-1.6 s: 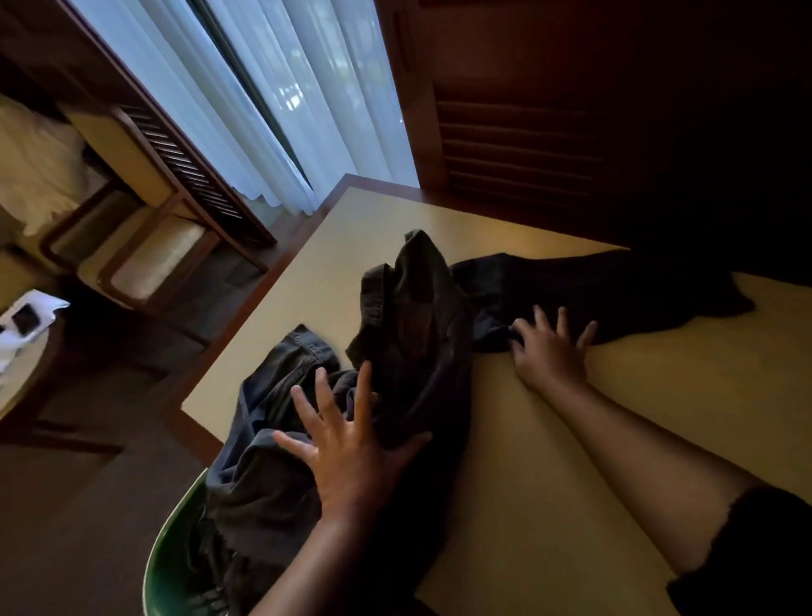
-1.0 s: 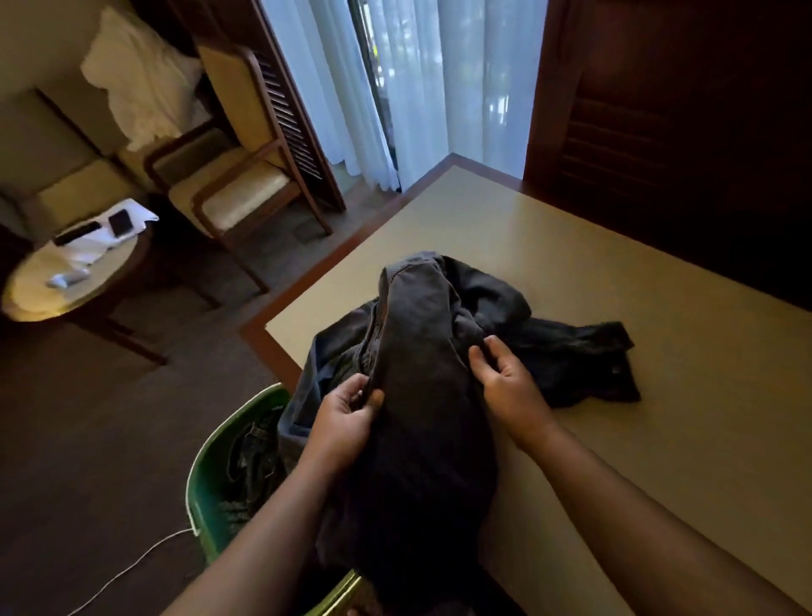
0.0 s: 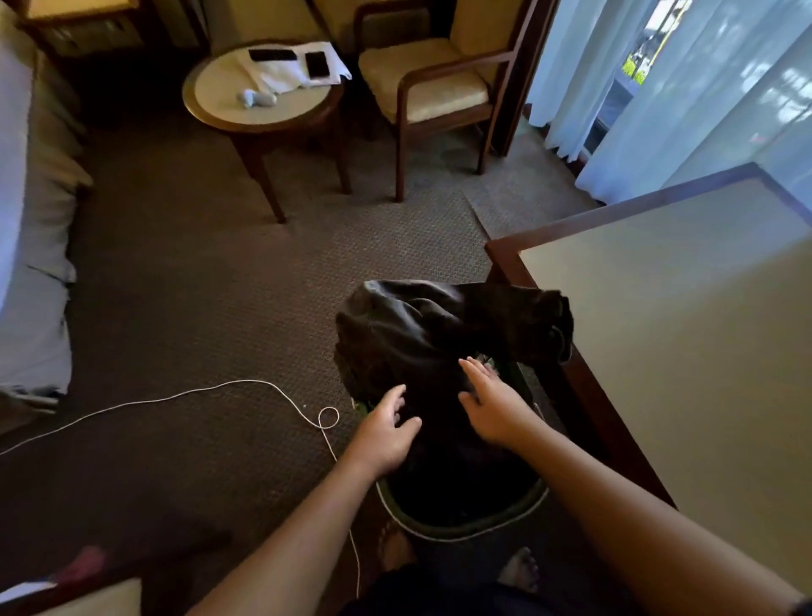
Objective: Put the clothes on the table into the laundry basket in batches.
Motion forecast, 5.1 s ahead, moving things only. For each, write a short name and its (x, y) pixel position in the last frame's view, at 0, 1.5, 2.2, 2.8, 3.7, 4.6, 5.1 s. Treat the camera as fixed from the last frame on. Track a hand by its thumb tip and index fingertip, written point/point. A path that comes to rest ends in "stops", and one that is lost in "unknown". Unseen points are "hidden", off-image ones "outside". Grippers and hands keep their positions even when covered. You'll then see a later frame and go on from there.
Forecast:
dark gray denim garment: (438, 375) (405, 348) (418, 363) (462, 419) (442, 418) (437, 409) (435, 411)
left hand: (419, 424)/(402, 390) (346, 326)/(314, 316) (388, 349)/(383, 328) (456, 443)/(432, 393) (425, 417)/(395, 368) (448, 423)/(418, 379) (443, 442)/(413, 384)
right hand: (461, 392)/(463, 358) (377, 314)/(397, 293) (408, 344)/(408, 327) (499, 453)/(493, 409) (450, 454)/(464, 385) (455, 413)/(438, 382) (457, 439)/(439, 387)

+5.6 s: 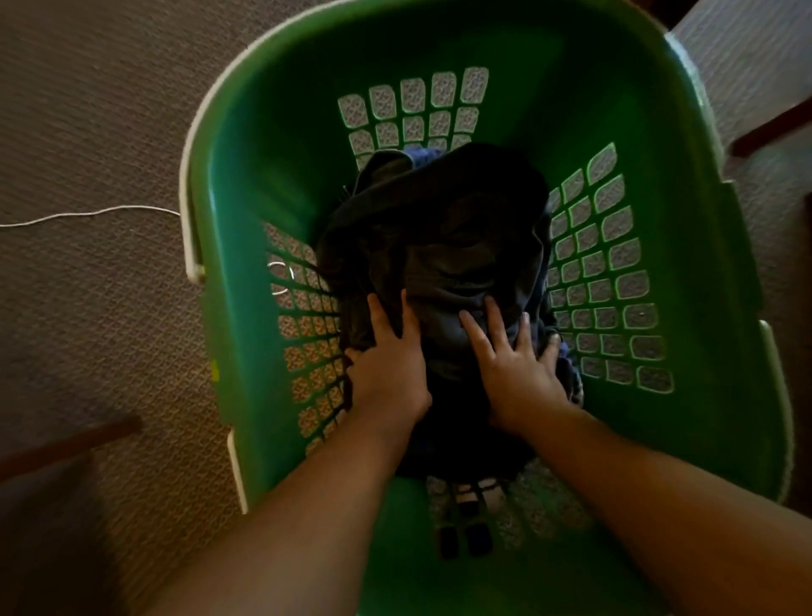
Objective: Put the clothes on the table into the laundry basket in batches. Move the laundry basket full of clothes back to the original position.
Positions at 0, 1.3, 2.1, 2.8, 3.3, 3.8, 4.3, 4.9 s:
green plastic laundry basket: (476, 311) (476, 311) (476, 311) (476, 311) (476, 311) (476, 311) (476, 311) (444, 318)

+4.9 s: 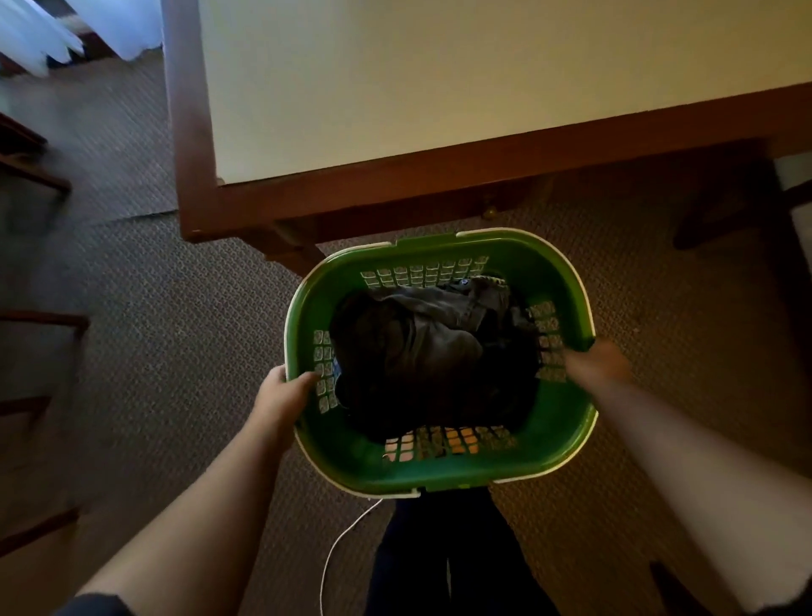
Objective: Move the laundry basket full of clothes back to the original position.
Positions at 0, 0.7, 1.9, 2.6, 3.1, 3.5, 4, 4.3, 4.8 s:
dark gray denim garment: (429, 358) (377, 457) (48, 330) (45, 213) (81, 207) (136, 221) (232, 209) stops
green plastic laundry basket: (440, 363) (382, 468) outside outside outside (50, 184) (172, 173) stops
left hand: (316, 379)/(306, 375) (191, 580)/(184, 553) outside outside outside (17, 52)/(22, 43) (120, 53)/(139, 53) (115, 83)/(148, 41) (57, 127)/(104, 132)
right hand: (560, 350)/(578, 356) (535, 400)/(556, 404) (138, 275)/(182, 284) (60, 217)/(92, 273) (21, 273)/(1, 318) (66, 284)/(54, 318) (169, 276)/(188, 298) (130, 235)/(170, 264) (68, 208)/(113, 224)

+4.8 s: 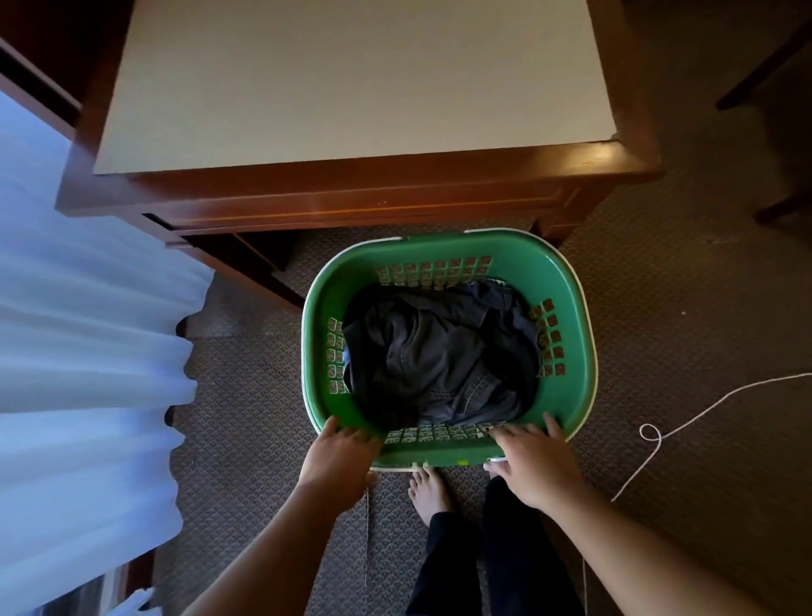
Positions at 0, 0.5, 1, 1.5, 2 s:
left hand: (380, 475)/(381, 434) (369, 460)/(378, 430) (371, 478)/(376, 443) (429, 394)/(399, 343) (424, 405)/(403, 344)
right hand: (483, 461)/(491, 429) (490, 456)/(490, 431) (478, 466)/(483, 433) (448, 394)/(459, 341) (460, 401)/(445, 344)

